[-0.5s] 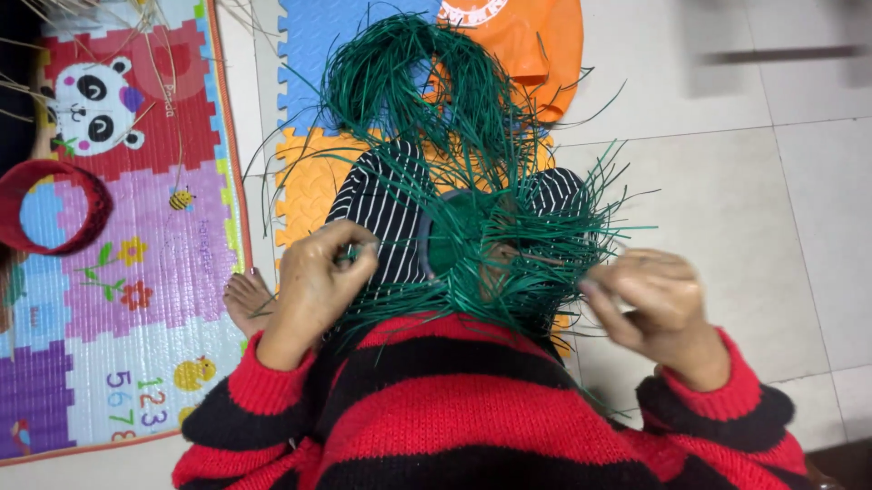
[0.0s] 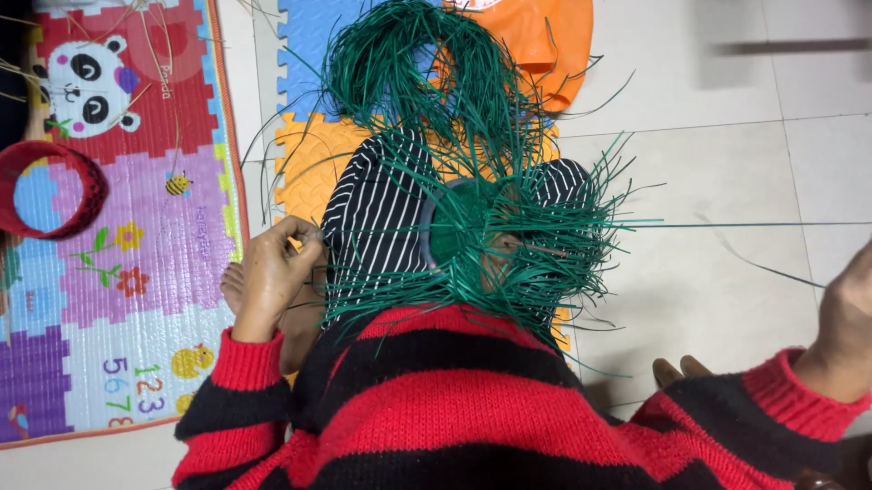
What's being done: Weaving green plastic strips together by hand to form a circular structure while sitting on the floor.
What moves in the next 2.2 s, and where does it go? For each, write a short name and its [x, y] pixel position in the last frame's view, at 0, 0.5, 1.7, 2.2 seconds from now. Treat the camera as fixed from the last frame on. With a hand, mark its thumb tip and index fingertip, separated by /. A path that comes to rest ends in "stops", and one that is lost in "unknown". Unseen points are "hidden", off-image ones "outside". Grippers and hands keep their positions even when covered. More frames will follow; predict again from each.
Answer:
single green plastic strip: [599, 227] [472, 337] [429, 241] [410, 268]
left hand: [319, 241]/[318, 243] [459, 341]/[454, 357] [222, 287]/[230, 299] [54, 356]/[48, 383]
right hand: [841, 237]/[835, 237] [492, 341]/[483, 343] [654, 194]/[650, 193] [792, 223]/[789, 219]

